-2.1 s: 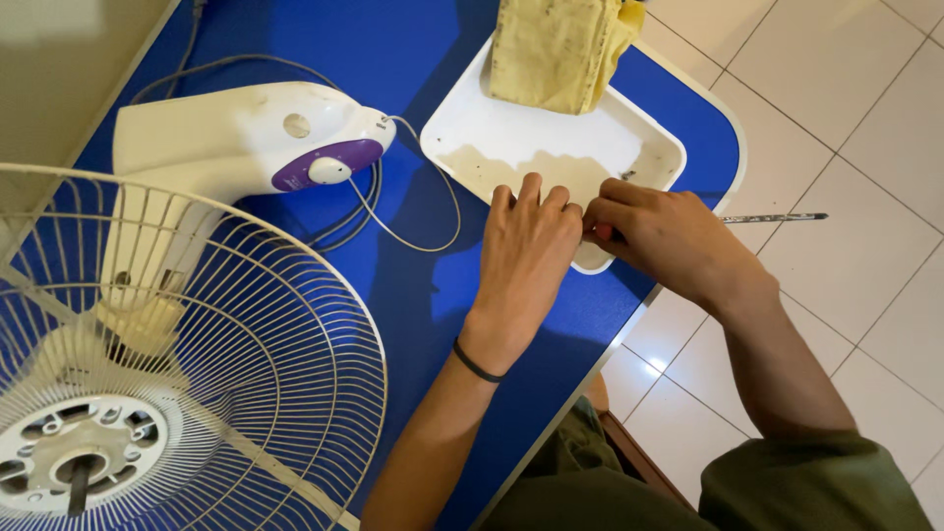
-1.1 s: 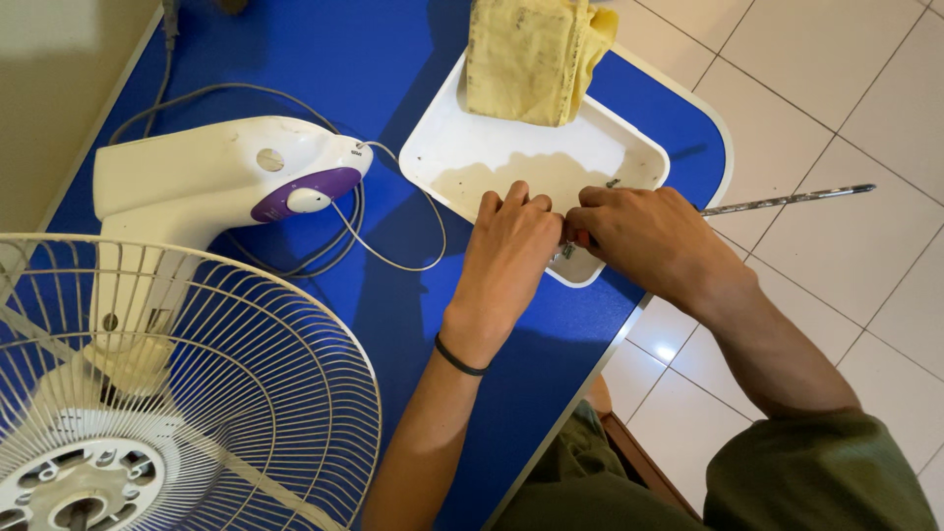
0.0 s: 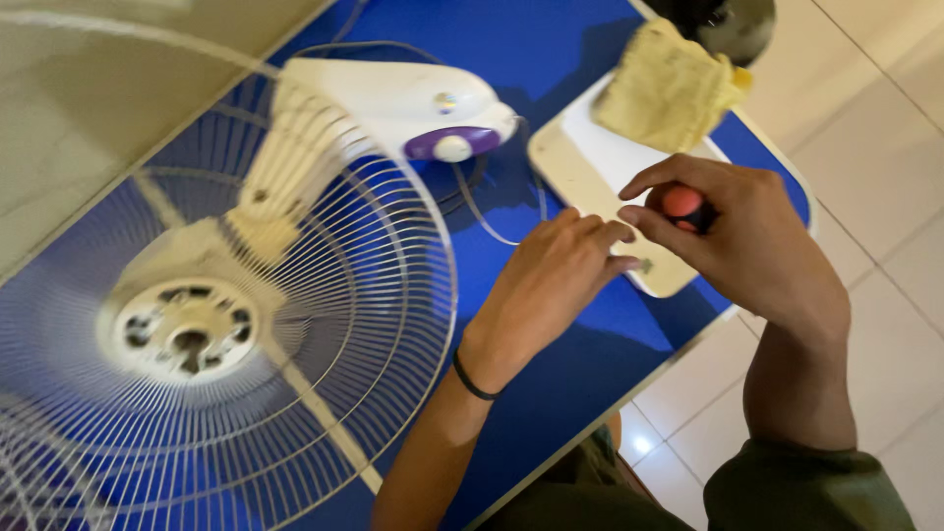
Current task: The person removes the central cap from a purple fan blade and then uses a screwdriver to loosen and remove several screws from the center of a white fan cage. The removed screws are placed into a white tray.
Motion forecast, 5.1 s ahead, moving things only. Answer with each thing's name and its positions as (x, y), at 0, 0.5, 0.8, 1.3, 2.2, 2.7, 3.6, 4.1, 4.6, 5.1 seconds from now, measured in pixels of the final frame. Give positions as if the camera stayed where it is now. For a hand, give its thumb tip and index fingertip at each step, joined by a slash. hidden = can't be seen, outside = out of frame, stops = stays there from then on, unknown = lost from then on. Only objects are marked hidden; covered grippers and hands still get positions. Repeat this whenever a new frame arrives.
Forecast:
black and red screwdriver: (687, 209) (563, 254) (430, 297) (289, 381) (201, 443) (223, 434) (204, 470) (144, 519) outside outside
small metal screw: hidden (511, 330) (406, 356) (232, 426) (57, 400) (65, 394) (70, 390) (84, 380) (77, 384) (84, 372)
left hand: (638, 268)/(625, 239) (533, 350)/(522, 300) (425, 377)/(419, 345) (265, 438)/(260, 403) (104, 414)/(24, 391) (111, 397)/(33, 387) (109, 395)/(36, 384) (125, 389)/(57, 373) (118, 388)/(51, 375) (126, 380)/(61, 365)
right hand: (629, 219)/(635, 191) (566, 124)/(586, 152) (439, 214)/(449, 215) (313, 386)/(324, 305) (260, 466)/(229, 457) (278, 467)/(254, 446) (249, 513)/(247, 468) outside outside outside

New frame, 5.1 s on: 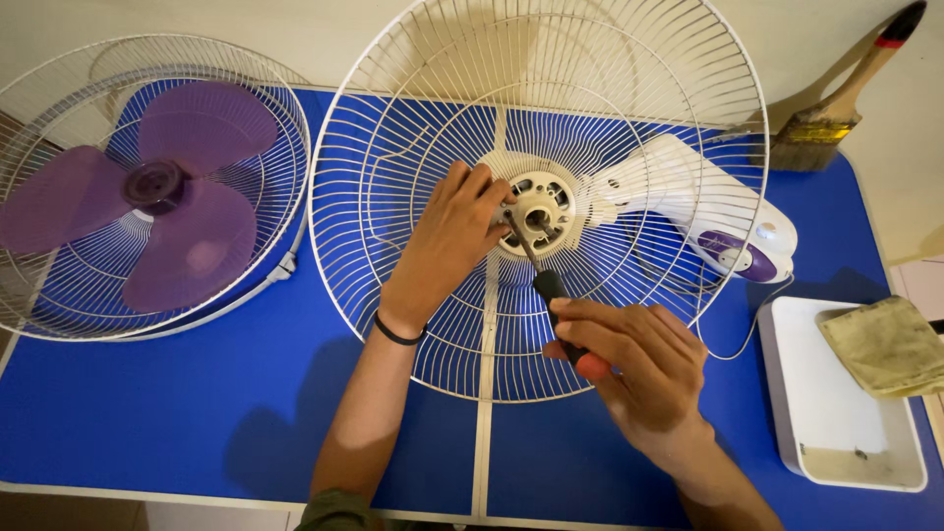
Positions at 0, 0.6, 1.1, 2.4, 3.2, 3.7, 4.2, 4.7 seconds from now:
black and red screwdriver: (553, 292) (545, 275) (552, 268) (590, 273) (588, 271) (582, 269) (594, 269) (581, 273)
white fan with wire cage: (537, 212) (533, 191) (536, 190) (543, 200) (548, 195) stops
left hand: (510, 232)/(508, 198) (502, 237)/(516, 199) (528, 236)/(538, 213) (371, 153)/(372, 114) (547, 250)/(559, 214) (549, 250)/(561, 216) (556, 247)/(561, 232) (549, 249)/(556, 226)
right hand: (553, 355)/(568, 329) (561, 339)/(566, 305) (553, 303)/(592, 295) (595, 312)/(637, 299) (589, 325)/(662, 307) (613, 321)/(646, 289) (603, 315)/(665, 282) (617, 333)/(621, 310)

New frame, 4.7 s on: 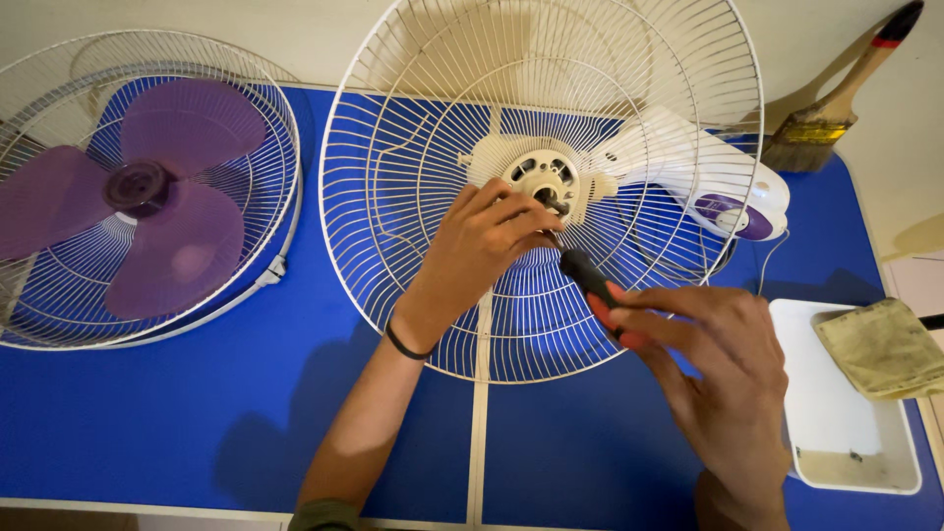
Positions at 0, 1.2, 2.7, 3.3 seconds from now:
right hand: (621, 336)/(626, 313) (603, 327)/(654, 310) (603, 334)/(653, 315) (599, 344)/(644, 307)

